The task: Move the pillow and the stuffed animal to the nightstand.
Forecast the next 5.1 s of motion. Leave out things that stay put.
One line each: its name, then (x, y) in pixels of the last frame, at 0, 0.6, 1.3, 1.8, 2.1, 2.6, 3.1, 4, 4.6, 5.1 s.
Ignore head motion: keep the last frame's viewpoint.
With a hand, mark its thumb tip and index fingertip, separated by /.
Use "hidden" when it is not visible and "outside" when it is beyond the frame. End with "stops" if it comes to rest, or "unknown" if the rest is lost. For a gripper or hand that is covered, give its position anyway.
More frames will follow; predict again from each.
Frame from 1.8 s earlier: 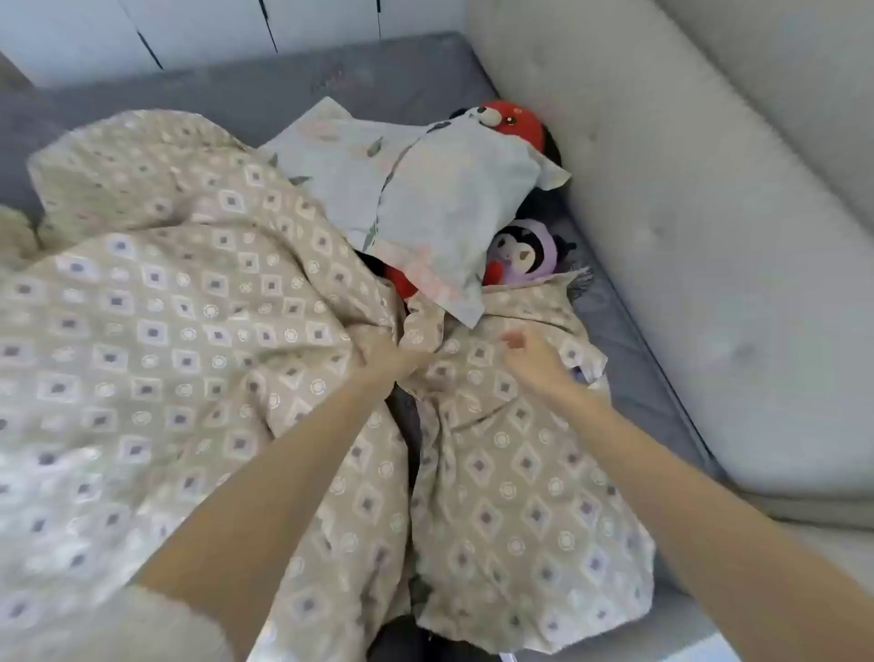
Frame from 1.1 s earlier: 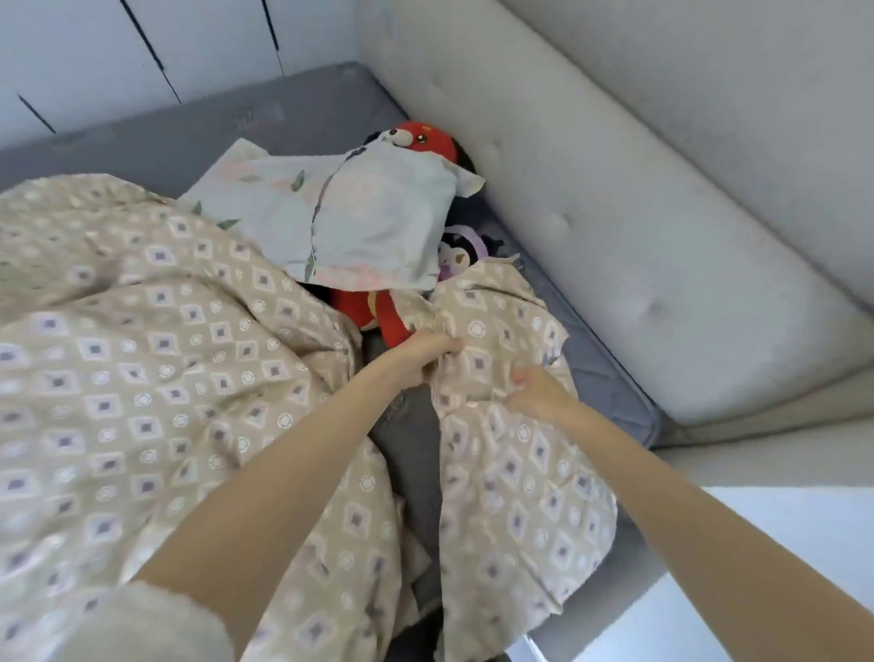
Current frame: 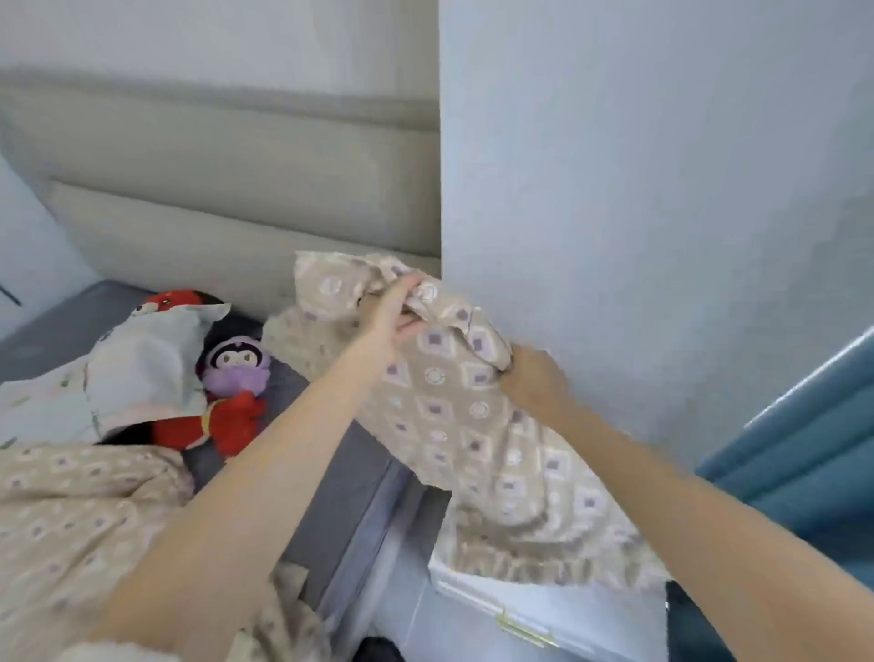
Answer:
beige diamond-patterned pillow: (471, 416) (530, 525) (527, 551) (530, 553) (473, 494) stops
pale blue floral pillow: (109, 382) (109, 382) (109, 382) (109, 382) (109, 382) (109, 382) (109, 382) (77, 374) outside outside
left hand: (424, 277)/(418, 284) (491, 378)/(500, 382) (500, 513)/(513, 465) (488, 494)/(507, 461) (472, 437)/(479, 428) (318, 407)/(322, 394) (87, 452)/(95, 437) (24, 423)/(33, 417) outside outside
right hand: (507, 377)/(498, 373) (616, 408)/(590, 380) (559, 540)/(554, 474) (581, 518)/(550, 468) (554, 451)/(536, 436) (407, 375)/(394, 376) (208, 382)/(196, 380) (118, 370)/(122, 374) outside outside

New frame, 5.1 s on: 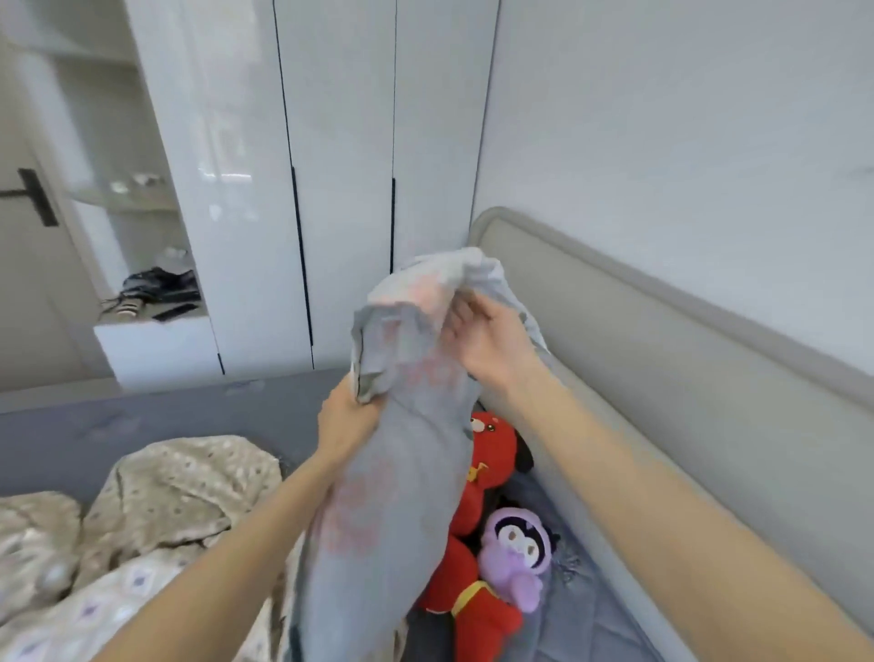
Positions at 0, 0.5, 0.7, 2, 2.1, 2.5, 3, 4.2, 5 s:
pale blue floral pillow: (403, 457) (472, 537) (535, 593) hidden hidden hidden hidden hidden hidden
left hand: (384, 390)/(377, 393) (433, 411)/(428, 415) (485, 458)/(494, 451) unknown
right hand: (460, 294)/(443, 285) (558, 433)/(554, 450) (662, 484)/(666, 511) unknown

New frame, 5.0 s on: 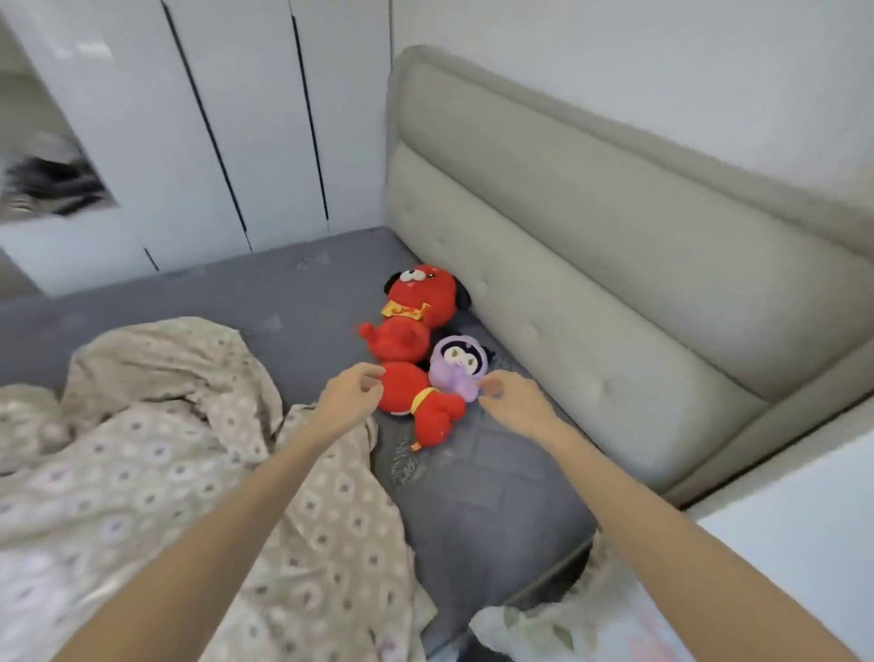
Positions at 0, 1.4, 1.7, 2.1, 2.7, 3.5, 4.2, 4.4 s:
large red plush dog with yellow banner: (410, 314) (413, 312) (395, 305) (345, 297) (302, 308) (321, 400) (334, 405) (327, 384)
small red plush dog with yellow collar: (421, 400) (421, 400) (421, 400) (421, 400) (421, 400) (412, 404) (409, 391) (405, 370)
left hand: (377, 386)/(385, 373) (344, 336)/(345, 335) (328, 314)/(331, 316) (305, 300)/(327, 326) (314, 298)/(311, 301) (333, 385)/(317, 383) (339, 395)/(321, 390) (332, 374)/(310, 369)
right hand: (485, 395)/(473, 384) (397, 335)/(405, 329) (405, 294)/(397, 285) (391, 274)/(377, 259) (379, 307)/(354, 282) (397, 402)/(399, 362) (387, 375)/(412, 344) (384, 353)/(412, 321)

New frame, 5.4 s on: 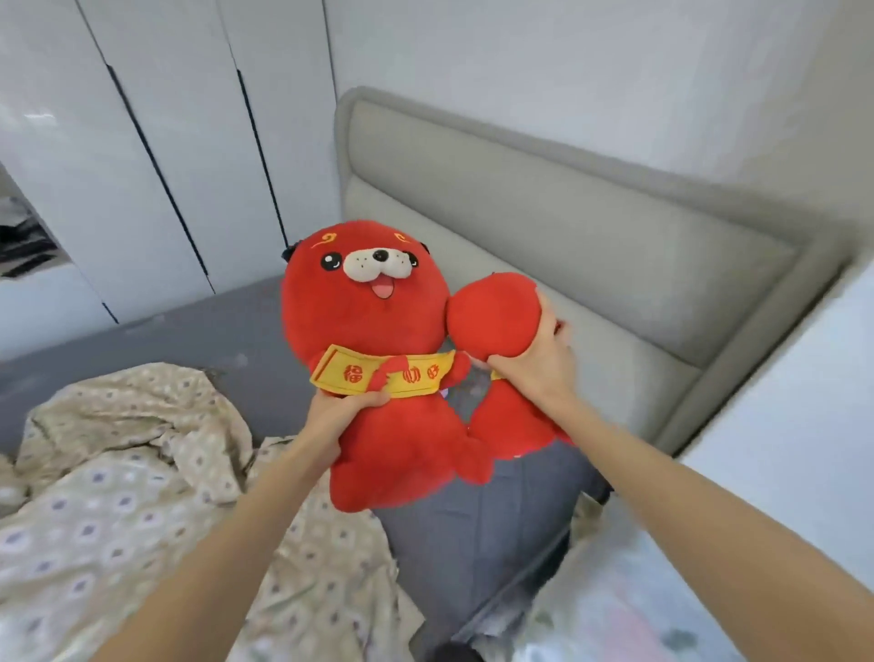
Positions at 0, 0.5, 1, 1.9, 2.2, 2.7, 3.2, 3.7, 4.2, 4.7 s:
large red plush dog with yellow banner: (382, 371) (485, 471) (684, 618) (711, 645) (668, 617) (684, 629) (683, 620) (672, 618) (660, 616) (682, 622)
small red plush dog with yellow collar: (508, 366) (750, 541) outside outside outside outside outside outside outside outside
left hand: (393, 396)/(364, 371) (570, 560)/(523, 517) outside outside outside outside outside outside outside outside
right hand: (484, 359)/(537, 290) (679, 530)/(733, 427) outside outside outside outside outside outside outside outside

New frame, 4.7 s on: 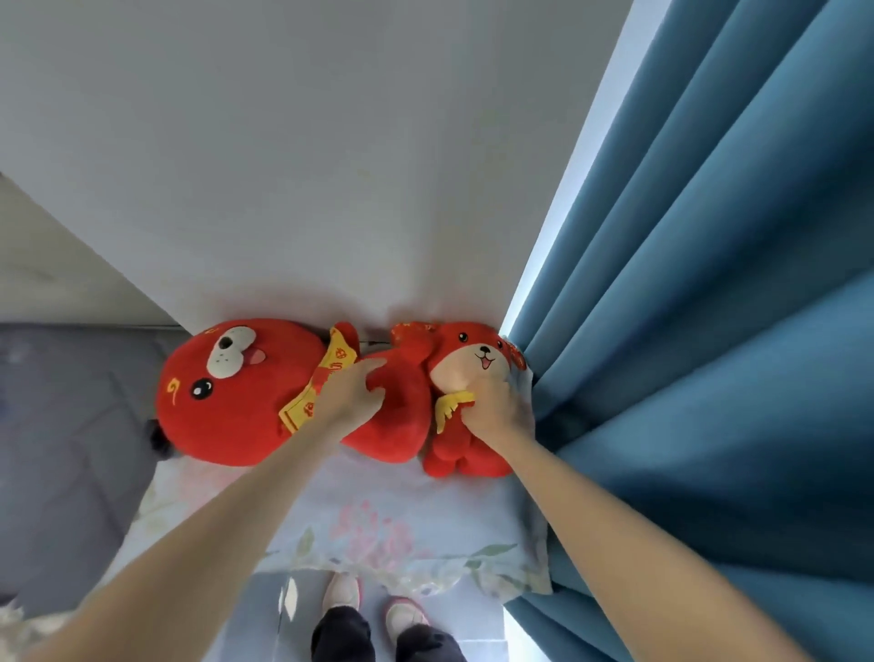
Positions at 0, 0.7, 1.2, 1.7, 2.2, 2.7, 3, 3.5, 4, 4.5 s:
large red plush dog with yellow banner: (300, 393) (265, 406) stops
small red plush dog with yellow collar: (467, 399) outside stops
purple plush doll with black ears: outside outside outside outside outside outside outside outside outside (248, 330)
left hand: (379, 387)/(382, 355) (24, 385)/(44, 338) outside outside outside outside outside outside outside (136, 315)/(149, 325)
right hand: (471, 396)/(480, 374) (199, 352)/(174, 339) outside outside outside outside outside outside outside (324, 313)/(286, 299)

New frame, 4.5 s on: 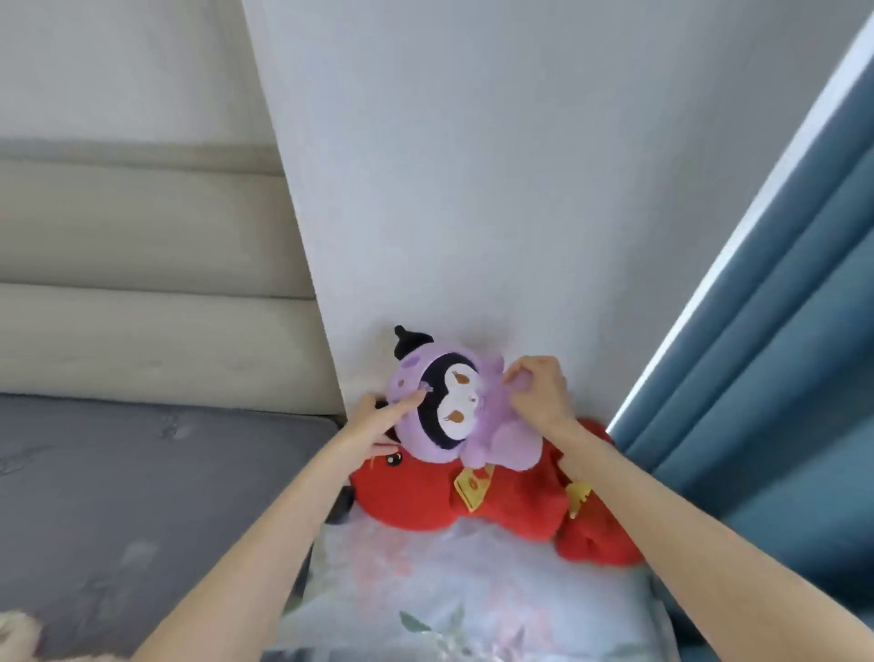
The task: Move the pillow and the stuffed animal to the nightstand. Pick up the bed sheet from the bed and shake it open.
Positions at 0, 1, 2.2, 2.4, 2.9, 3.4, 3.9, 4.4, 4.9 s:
purple plush doll with black ears: (457, 407) (506, 420) (427, 512) hidden hidden hidden hidden hidden hidden
beige diamond-patterned bed sheet: (16, 639) (16, 639) (16, 639) (16, 639) (16, 639) (16, 639) outside outside hidden
left hand: (427, 387)/(404, 398) (464, 411)/(469, 395) outside outside unknown
right hand: (525, 395)/(502, 383) (522, 418)/(513, 403) outside outside outside outside outside unknown

